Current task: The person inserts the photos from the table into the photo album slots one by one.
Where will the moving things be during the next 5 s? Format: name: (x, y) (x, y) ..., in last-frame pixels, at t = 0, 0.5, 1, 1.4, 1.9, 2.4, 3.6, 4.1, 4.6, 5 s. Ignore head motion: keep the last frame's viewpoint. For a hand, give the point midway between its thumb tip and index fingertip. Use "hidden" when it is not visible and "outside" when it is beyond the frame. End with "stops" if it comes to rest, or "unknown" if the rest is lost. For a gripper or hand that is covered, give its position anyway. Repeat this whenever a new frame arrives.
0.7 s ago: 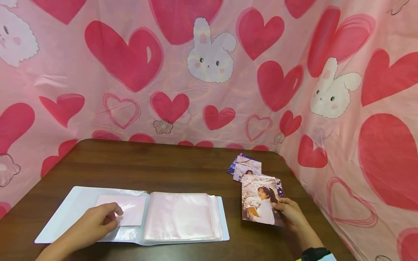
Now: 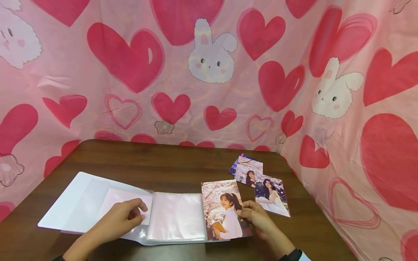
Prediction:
pink blossom photo of woman with ponytail: (224, 210) (202, 227) (190, 233) (190, 233) (184, 229) (182, 228) (133, 198) (116, 204) (119, 205) (119, 208)
left hand: (141, 217) (157, 213) (160, 218) (159, 218) (153, 216) (152, 216) (94, 204) (72, 211) (79, 214) (79, 218)
right hand: (236, 212) (215, 223) (203, 232) (203, 231) (216, 220) (219, 234) stops

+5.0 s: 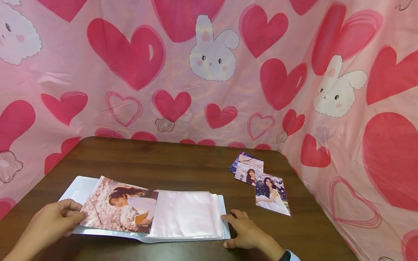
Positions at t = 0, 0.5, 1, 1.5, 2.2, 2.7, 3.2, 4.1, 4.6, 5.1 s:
pink blossom photo of woman with ponytail: (120, 206) (120, 204) (123, 206) (134, 210) (146, 211) (156, 212) (163, 212) (172, 212) (176, 212) (184, 213)
left hand: (79, 215) (80, 210) (82, 214) (95, 214) (108, 214) (120, 216) (128, 216) (138, 217) (142, 219) (151, 222)

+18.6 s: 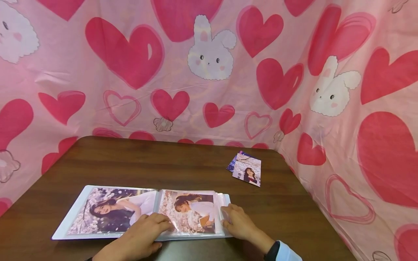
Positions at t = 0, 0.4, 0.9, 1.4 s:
pink blossom photo of woman with ponytail: (187, 212) (185, 217) (187, 208) (176, 188)
left hand: (164, 240) (159, 239) (157, 233) (153, 222)

